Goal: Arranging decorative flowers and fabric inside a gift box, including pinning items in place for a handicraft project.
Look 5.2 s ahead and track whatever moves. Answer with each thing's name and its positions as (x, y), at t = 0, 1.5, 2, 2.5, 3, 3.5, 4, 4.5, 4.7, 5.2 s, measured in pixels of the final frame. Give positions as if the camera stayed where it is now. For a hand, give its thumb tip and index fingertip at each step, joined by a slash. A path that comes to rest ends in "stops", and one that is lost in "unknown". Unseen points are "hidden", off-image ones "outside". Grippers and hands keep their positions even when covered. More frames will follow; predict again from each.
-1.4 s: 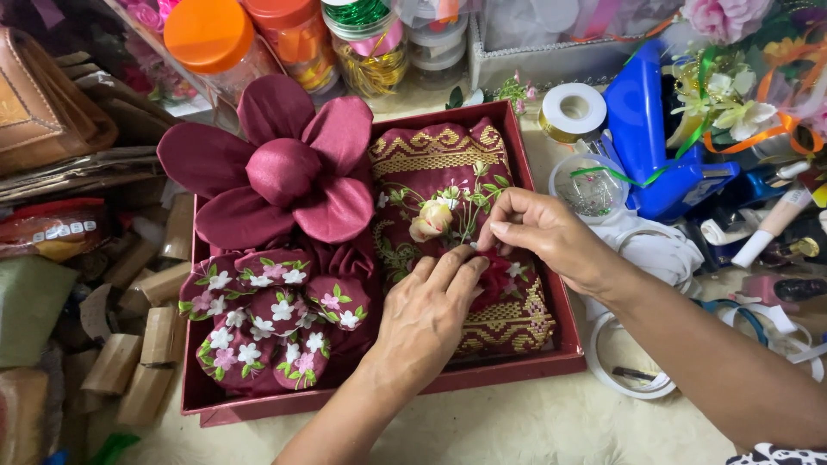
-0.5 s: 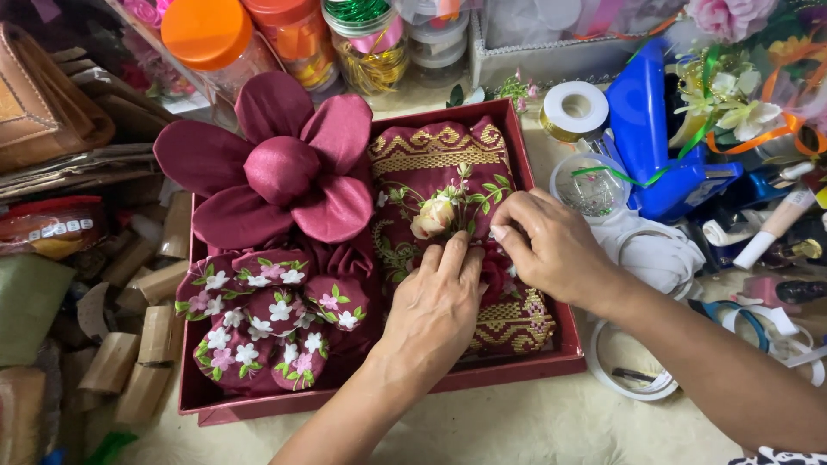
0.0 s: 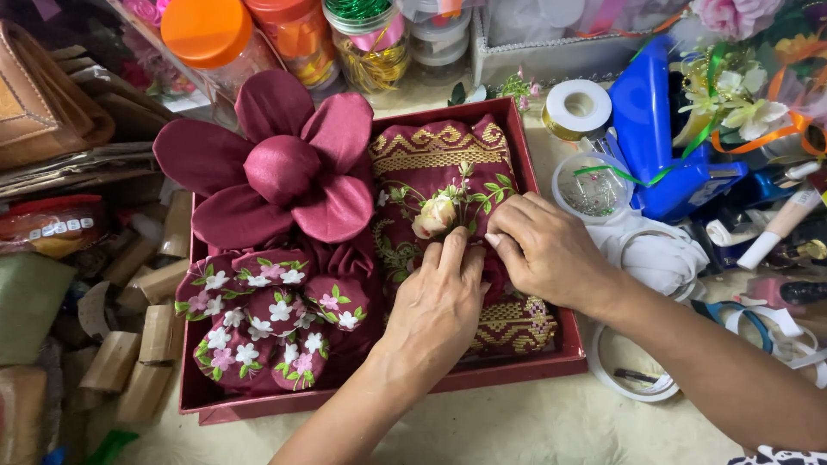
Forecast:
right hand: (491, 235)/(494, 237) (491, 241)/(492, 243) (489, 243)/(489, 248) (504, 250)/(483, 244) (511, 254)/(484, 248) (515, 258)/(488, 248) (516, 259)/(487, 248) (515, 259)/(489, 252) (517, 256)/(485, 248) (513, 258)/(497, 257)

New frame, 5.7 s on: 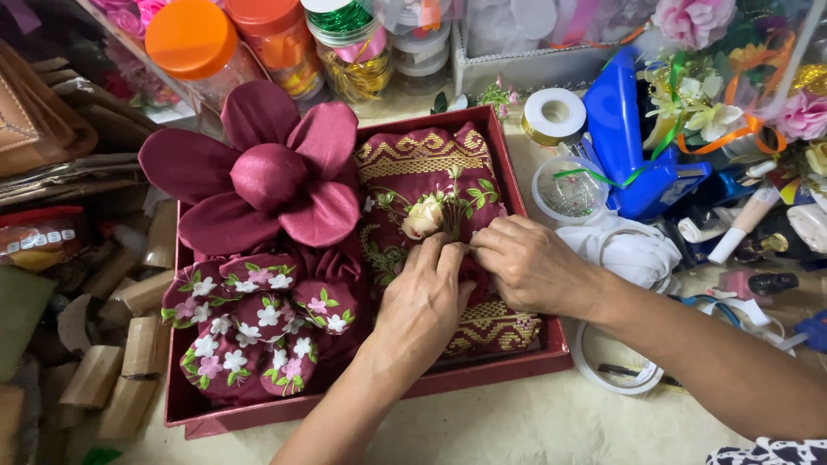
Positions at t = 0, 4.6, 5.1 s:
left hand: (470, 287)/(460, 251) (272, 455)/(312, 454) (549, 220)/(552, 231)
right hand: (492, 261)/(483, 263) (595, 189)/(604, 190) (582, 193)/(585, 193)

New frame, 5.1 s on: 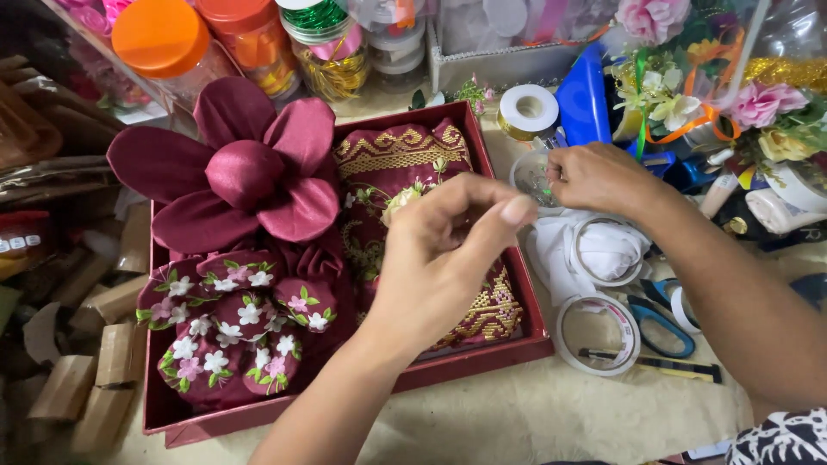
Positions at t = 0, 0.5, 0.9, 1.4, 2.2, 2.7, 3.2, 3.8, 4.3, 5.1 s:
small metal straight pin: hidden (542, 173) hidden hidden hidden (439, 225) (433, 229) (456, 200) (437, 177) (434, 213)
left hand: (522, 206)/(526, 217) (533, 182)/(537, 173) (530, 159)/(526, 149) (524, 144)/(518, 137) (455, 209)/(453, 208) (427, 230)/(425, 231) (419, 236)/(409, 232) (445, 268)/(414, 233) (440, 242)/(402, 195) (436, 272)/(418, 259)
right hand: (557, 186)/(560, 187) (554, 180)/(555, 185) (553, 183)/(555, 176) (563, 184)/(563, 179) (554, 172)/(563, 178) (498, 212)/(483, 187) (446, 233)/(420, 212) (452, 185)/(446, 181) (441, 169)/(441, 167) (437, 205)/(440, 206)

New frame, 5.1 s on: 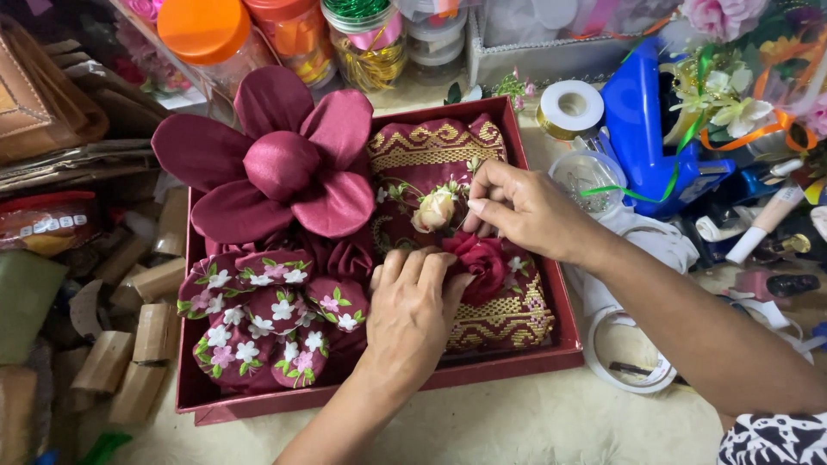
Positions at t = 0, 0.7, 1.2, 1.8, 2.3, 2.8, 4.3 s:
left hand: (467, 275)/(449, 260) (462, 260)/(448, 226) (474, 269)/(467, 242) (466, 271)/(475, 254) (456, 275)/(474, 255) (460, 270)/(468, 261) (446, 271)/(463, 269)
right hand: (472, 205)/(475, 207) (471, 197)/(469, 198) (471, 197)/(468, 200) (474, 214)/(478, 211) (473, 218)/(475, 220) (460, 236)/(432, 221) (470, 231)/(421, 222)

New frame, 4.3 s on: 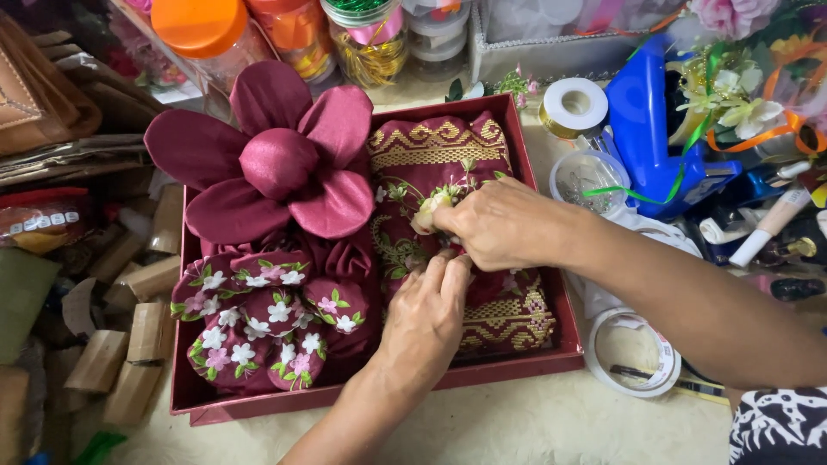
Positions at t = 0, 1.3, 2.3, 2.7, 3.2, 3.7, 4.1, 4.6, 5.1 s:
left hand: (446, 272)/(464, 270) (461, 269)/(461, 261) (477, 302)/(462, 255) (471, 292)/(459, 253) (492, 273)/(455, 217) (487, 271)/(447, 212) stops
right hand: (471, 231)/(421, 221) (483, 241)/(460, 237) (483, 243)/(469, 232) (478, 258)/(484, 254) (540, 207)/(514, 178) (593, 183)/(587, 185) (636, 196)/(587, 186) (615, 192)/(615, 197) (594, 196)/(597, 194)

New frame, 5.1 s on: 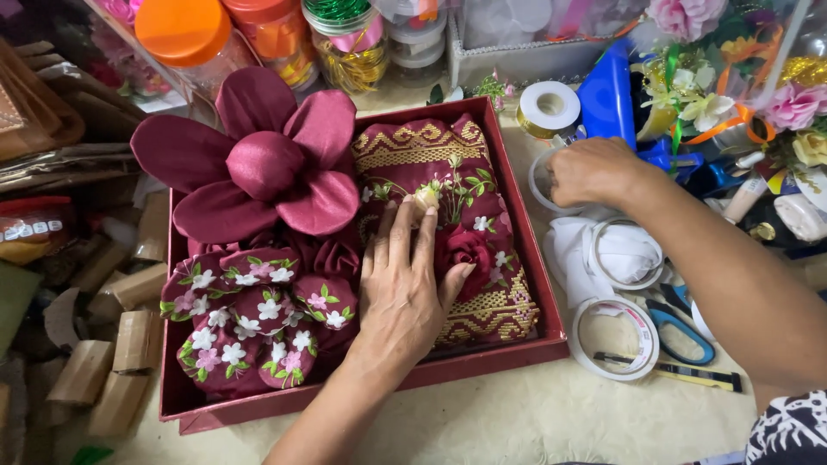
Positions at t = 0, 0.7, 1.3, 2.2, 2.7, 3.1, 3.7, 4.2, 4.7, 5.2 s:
small metal straight pin: hidden hidden hidden hidden hidden hidden hidden (471, 202) (479, 155) (441, 153)
left hand: (469, 261)/(430, 207) (470, 260)/(429, 207) (469, 262)/(430, 208) (520, 227)/(514, 176) (546, 146)/(540, 136) (540, 139)/(540, 135) (504, 177)/(491, 177) (461, 208)/(452, 210) (431, 214)/(417, 175) (431, 235)/(427, 204)
right hand: (570, 190)/(573, 190) (571, 187)/(577, 187) (571, 173)/(589, 182) (581, 166)/(581, 167) (584, 167)/(579, 154) (576, 171)/(578, 161) (583, 155)/(574, 146) (499, 201)/(483, 205) (489, 158)/(477, 153) (447, 148)/(446, 142)

